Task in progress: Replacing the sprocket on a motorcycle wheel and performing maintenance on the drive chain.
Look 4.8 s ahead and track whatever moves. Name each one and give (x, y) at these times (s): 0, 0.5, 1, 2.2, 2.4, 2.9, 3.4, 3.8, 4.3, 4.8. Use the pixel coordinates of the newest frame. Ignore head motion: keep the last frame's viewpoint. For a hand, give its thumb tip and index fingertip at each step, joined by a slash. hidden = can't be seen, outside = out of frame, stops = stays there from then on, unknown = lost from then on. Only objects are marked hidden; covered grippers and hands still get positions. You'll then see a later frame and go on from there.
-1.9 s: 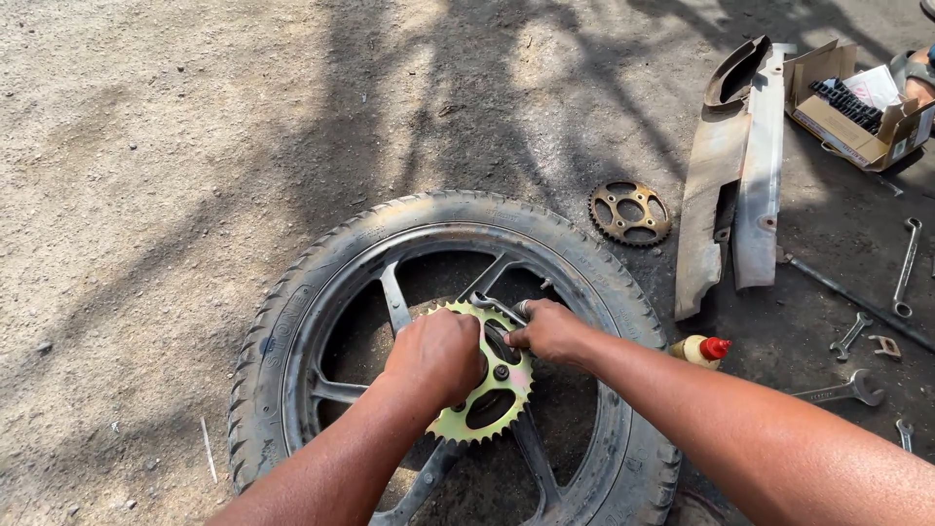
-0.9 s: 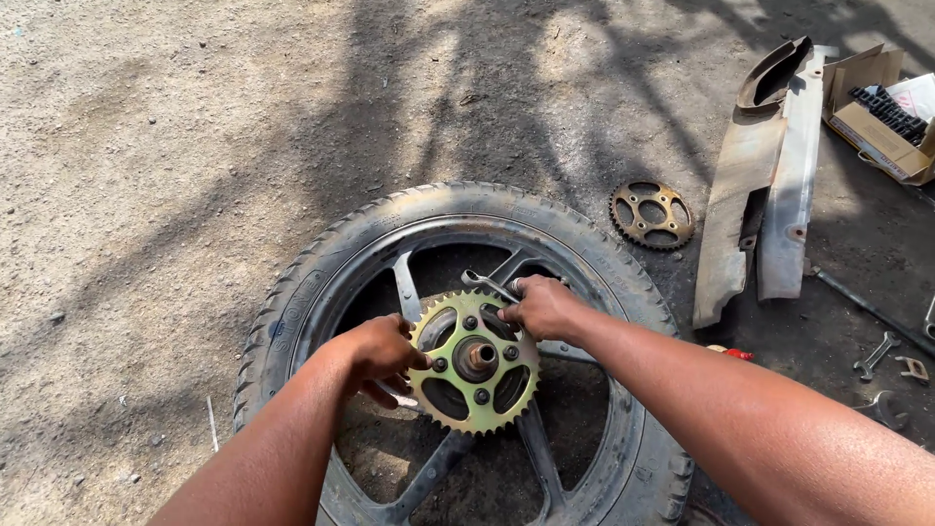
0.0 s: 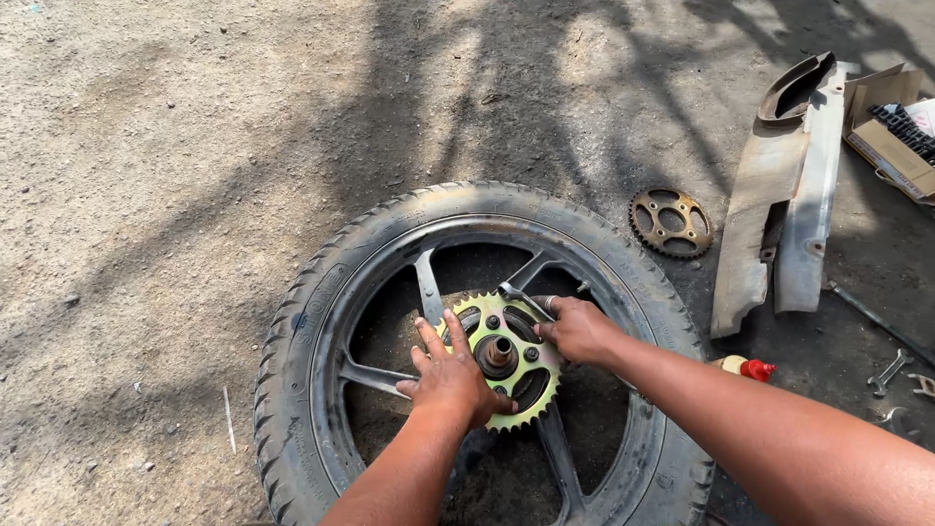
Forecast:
long silver ring spanner: (562, 324) (605, 329) (577, 439) (594, 444) (615, 346) (585, 306) (619, 346) (590, 301) (607, 403) (581, 444)
left hand: (520, 414)/(441, 310) (519, 364)/(455, 321) (515, 360)/(450, 326) (521, 353)/(443, 315) (518, 352)/(446, 316) (512, 354)/(444, 320) (516, 352)/(446, 315) (516, 352)/(446, 317) (518, 360)/(448, 319) (513, 350)/(446, 317)
right hand: (532, 329)/(530, 311) (539, 340)/(576, 340) (540, 386)/(553, 440) (540, 376)/(578, 434) (539, 350)/(597, 368) (526, 342)/(568, 323) (545, 350)/(609, 367) (539, 338)/(587, 317) (551, 367)/(595, 417) (535, 374)/(561, 429)

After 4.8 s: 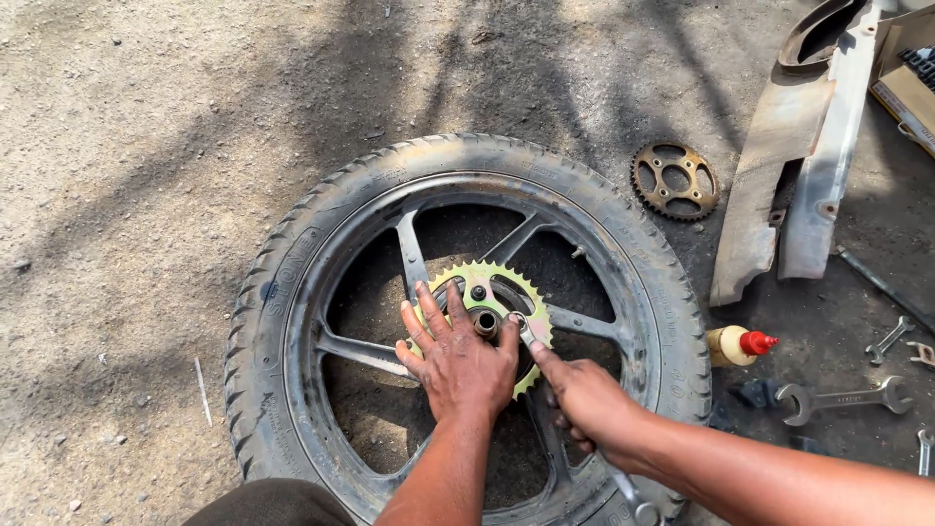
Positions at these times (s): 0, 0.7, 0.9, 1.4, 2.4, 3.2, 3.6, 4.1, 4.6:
long silver ring spanner: (581, 416) (614, 384) (608, 283) (619, 299) (602, 384) (622, 299) (585, 406) (606, 290) (623, 295)
right hand: (536, 345)/(561, 401) (548, 324)/(581, 370) (534, 307)/(595, 316) (541, 300)/(603, 318) (540, 327)/(568, 380) (548, 315)/(611, 321) (545, 356)/(569, 413) (546, 297)/(598, 297) (552, 310)/(620, 322)

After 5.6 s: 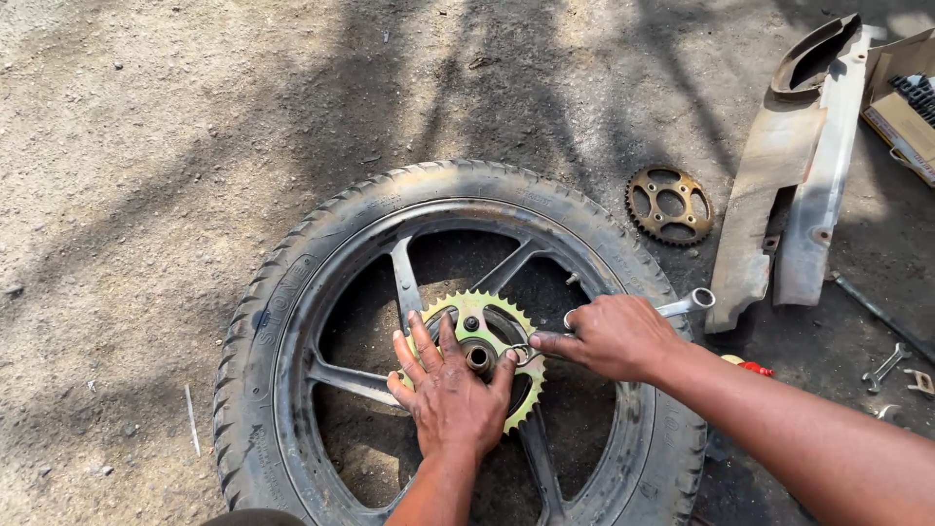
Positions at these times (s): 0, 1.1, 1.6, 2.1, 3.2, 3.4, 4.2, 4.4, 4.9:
long silver ring spanner: (612, 326) (594, 311) (604, 325) (610, 339) (549, 272) (547, 274) (564, 296) (564, 301) (554, 305)
left hand: (512, 355)/(437, 314) (505, 355)/(442, 312) (500, 346)/(452, 311) (499, 343)/(452, 306) (507, 351)/(457, 306) (505, 350)/(462, 306) (505, 347)/(455, 292) stops
right hand: (538, 342)/(601, 353) (575, 344)/(599, 313) (574, 357)/(619, 333) (564, 375)/(615, 356) (516, 293)/(559, 279) (514, 295)/(561, 282) (521, 326)/(577, 309) (515, 325)/(574, 315) (517, 314)/(564, 302)

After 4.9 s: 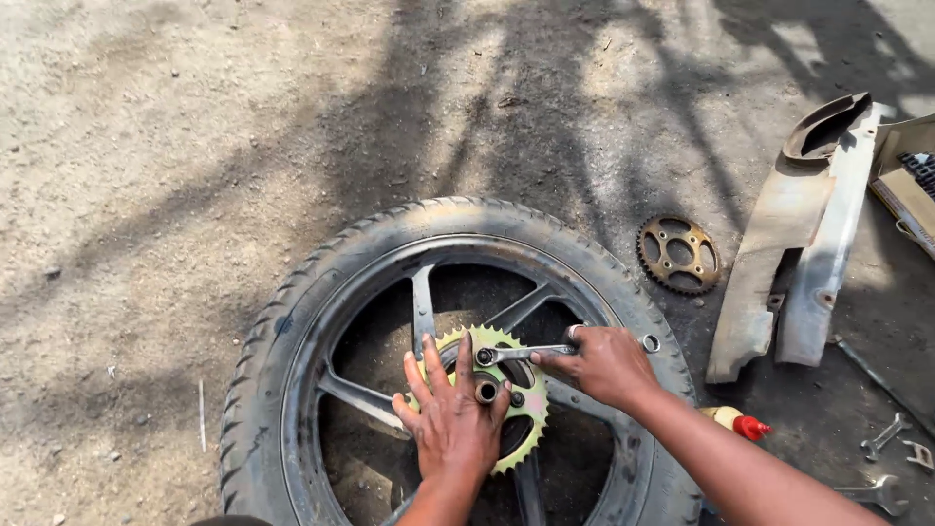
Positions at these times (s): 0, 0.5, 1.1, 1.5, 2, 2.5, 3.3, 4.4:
long silver ring spanner: (567, 351) (595, 451) (598, 459) (591, 467) (586, 471) (583, 486) (534, 448) (499, 460)
left hand: (509, 388)/(463, 328) (483, 425)/(460, 339) (505, 443)/(460, 348) (501, 427)/(457, 345) (502, 426)/(458, 342) (495, 428)/(451, 340) (461, 365)/(421, 334) (443, 362)/(425, 344)
right hand: (529, 357)/(578, 348) (561, 450)/(612, 469) (580, 464)/(635, 488) (565, 469)/(619, 493) (550, 470)/(600, 502) (565, 504)/(549, 482) (523, 436)/(550, 485) (504, 452)/(510, 510)

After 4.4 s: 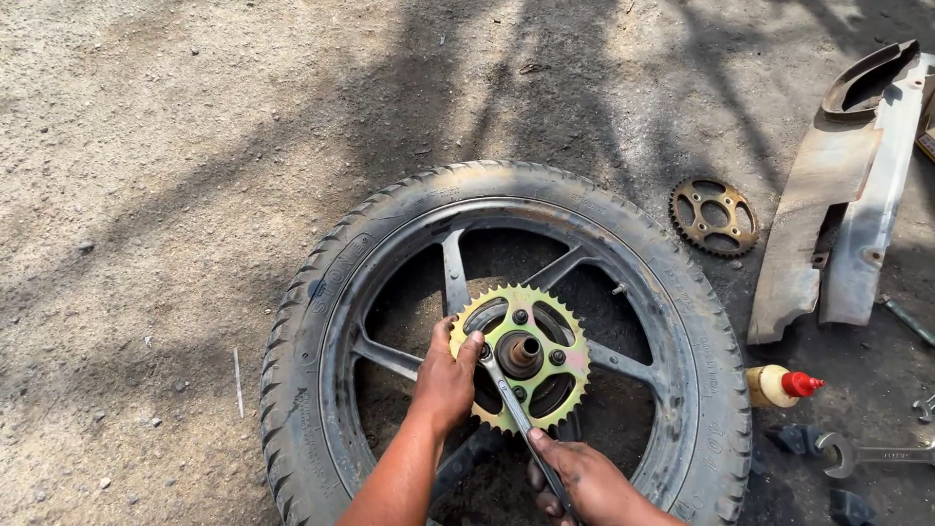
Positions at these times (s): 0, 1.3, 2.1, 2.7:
long silver ring spanner: (530, 435) (557, 409) (531, 446) (522, 448)
right hand: (536, 427)/(542, 484) (546, 399)/(570, 433) (517, 450)/(535, 464) (520, 460)/(537, 479)

